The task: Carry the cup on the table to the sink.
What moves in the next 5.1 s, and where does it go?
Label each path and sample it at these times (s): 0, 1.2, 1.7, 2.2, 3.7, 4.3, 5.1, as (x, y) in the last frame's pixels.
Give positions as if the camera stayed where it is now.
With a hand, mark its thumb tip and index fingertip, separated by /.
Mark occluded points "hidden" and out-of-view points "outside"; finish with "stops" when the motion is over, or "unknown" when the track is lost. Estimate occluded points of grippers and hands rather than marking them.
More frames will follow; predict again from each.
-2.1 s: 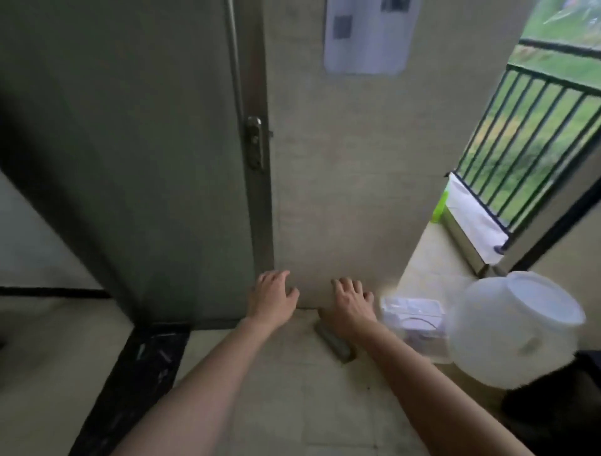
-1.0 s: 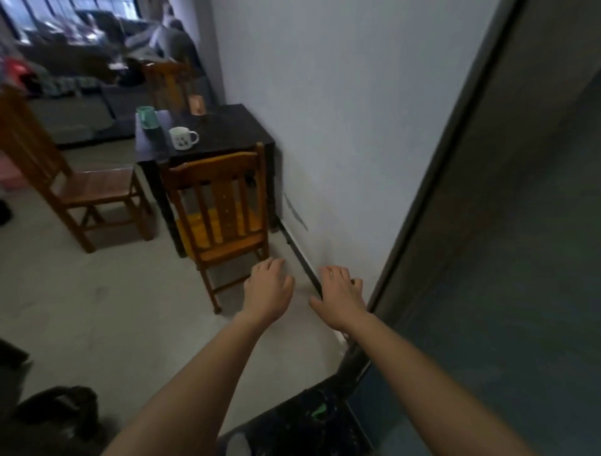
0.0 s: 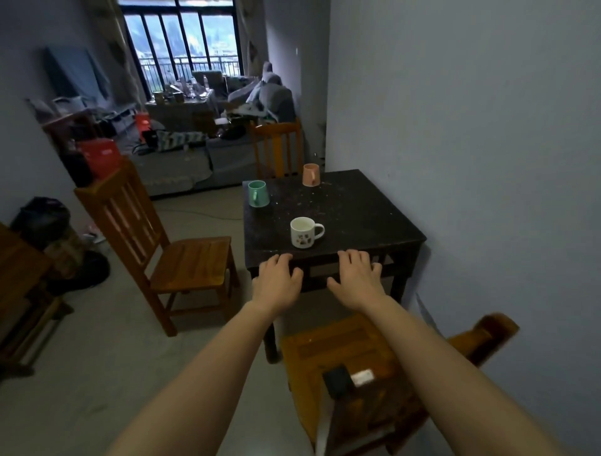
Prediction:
green mug: (257, 194) (257, 194) (257, 192) (274, 191) hidden hidden hidden
white mug with dark print: (303, 232) (303, 232) (300, 229) (289, 218) hidden hidden hidden
left hand: (299, 265)/(289, 251) (258, 202)/(248, 203) (257, 194)/(255, 202) (270, 191)/(271, 199) unknown
right hand: (327, 278)/(337, 251) (303, 235)/(315, 221) (301, 234)/(311, 229) (288, 222)/(294, 226) unknown

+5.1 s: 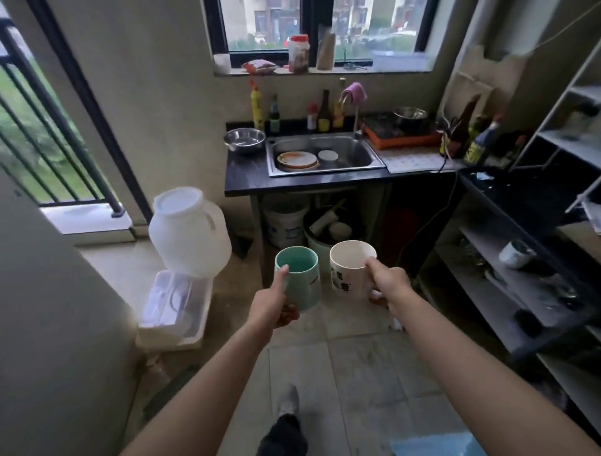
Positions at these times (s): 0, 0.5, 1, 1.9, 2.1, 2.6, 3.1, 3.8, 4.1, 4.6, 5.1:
green mug: (299, 275) (321, 165) (333, 137) (333, 174) (334, 170) (333, 170) (333, 171) (333, 171) hidden hidden hidden
white mug with dark print: (352, 268) (359, 165) (364, 136) (349, 158) (348, 158) (346, 149) (352, 138) hidden hidden hidden hidden
left hand: (286, 263)/(293, 298) (311, 159)/(316, 174) (330, 138)/(332, 142) (330, 168)/(332, 178) (331, 167)/(334, 170) (332, 163)/(329, 172) (326, 150)/(321, 155) (255, 211)/(248, 219) (187, 341)/(174, 353) unknown
right hand: (363, 260)/(369, 275) (369, 162)/(368, 173) (370, 137)/(369, 145) (353, 166)/(354, 174) (352, 165)/(352, 174) (348, 161)/(352, 166) (339, 157)/(338, 156) (272, 207)/(255, 196) (213, 317)/(185, 302) outside unknown

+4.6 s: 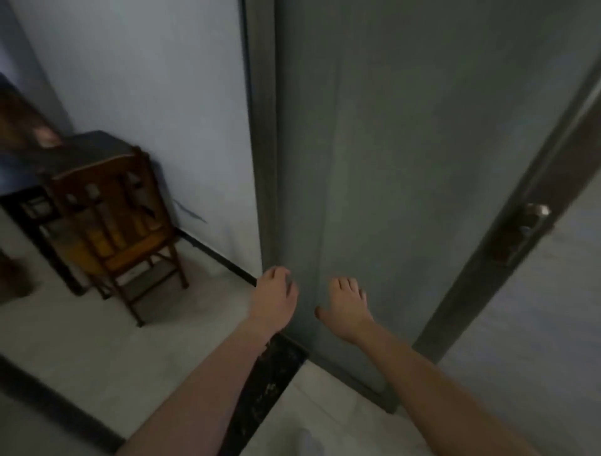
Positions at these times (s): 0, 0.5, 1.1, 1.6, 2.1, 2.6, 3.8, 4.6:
salmon orange mug: (47, 137) (47, 137) (47, 137) (47, 137) (47, 137) (47, 137) (36, 142) (12, 117)
left hand: (291, 280)/(287, 274) (183, 197)/(181, 197) (50, 149)/(47, 151) outside outside outside outside outside/(5, 116)
right hand: (314, 305)/(328, 279) (210, 209)/(214, 191) (77, 161)/(82, 146) (8, 141)/(12, 130) outside outside/(8, 136) (23, 132)/(30, 136) outside

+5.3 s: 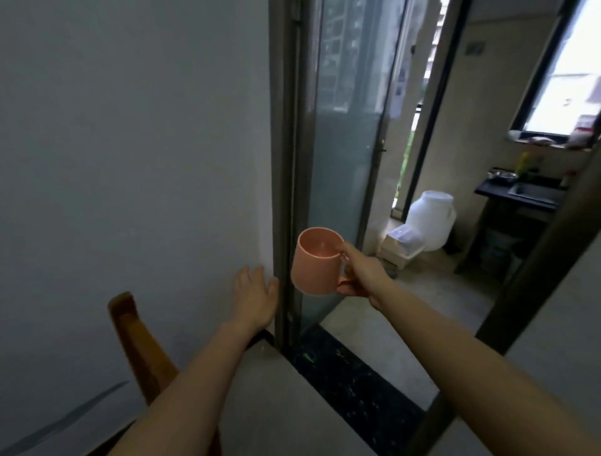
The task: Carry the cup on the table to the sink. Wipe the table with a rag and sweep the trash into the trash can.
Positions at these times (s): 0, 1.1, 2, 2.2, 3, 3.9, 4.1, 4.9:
salmon orange mug: (317, 261) (468, 220) (563, 191) (579, 190) (591, 215) (574, 234) stops
left hand: (271, 275)/(257, 265) (444, 202)/(441, 201) (537, 176)/(535, 176) (549, 176)/(547, 177) (574, 206)/(565, 210) (578, 209)/(566, 215) (578, 209)/(566, 215) (573, 209)/(565, 211)
right hand: (334, 243)/(335, 262) (478, 209)/(474, 219) (568, 183)/(563, 184) (581, 182)/(576, 183) (599, 198)/(597, 207) (589, 216)/(591, 221) (590, 212)/(593, 216) outside

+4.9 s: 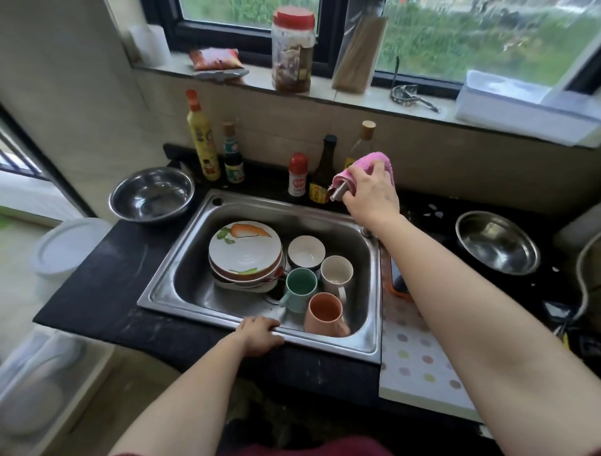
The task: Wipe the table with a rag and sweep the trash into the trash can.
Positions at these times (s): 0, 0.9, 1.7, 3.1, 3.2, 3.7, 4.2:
pink rag: (368, 167) (194, 284) hidden hidden hidden hidden hidden
left hand: (283, 339)/(276, 322) (163, 332)/(177, 322) unknown
right hand: (349, 192)/(350, 173) (211, 266)/(194, 263) unknown

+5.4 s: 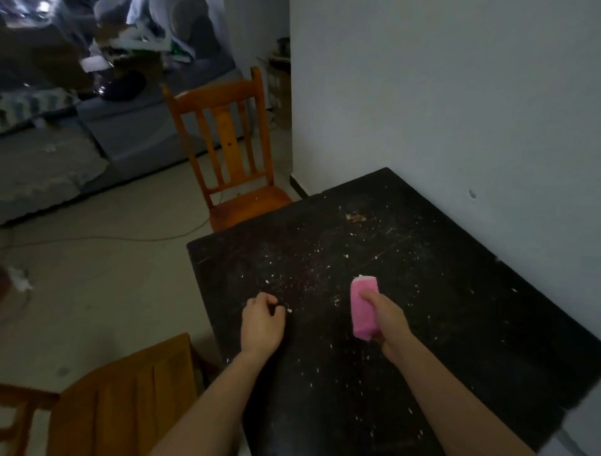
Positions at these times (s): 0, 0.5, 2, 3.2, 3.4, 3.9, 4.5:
pink rag: (363, 306) (382, 234) (374, 180) (327, 230) (326, 226) (303, 236) (278, 219)
left hand: (280, 305)/(279, 298) (295, 229)/(285, 216) (294, 221)/(284, 214) (293, 222)/(283, 212) (293, 222)/(283, 212) (285, 218)/(279, 213) (214, 284)/(204, 274)
right hand: (360, 291)/(367, 295) (383, 223)/(380, 229) (378, 184)/(373, 175) (335, 226)/(321, 226) (333, 225)/(319, 223) (311, 236)/(293, 229) (289, 221)/(273, 214)

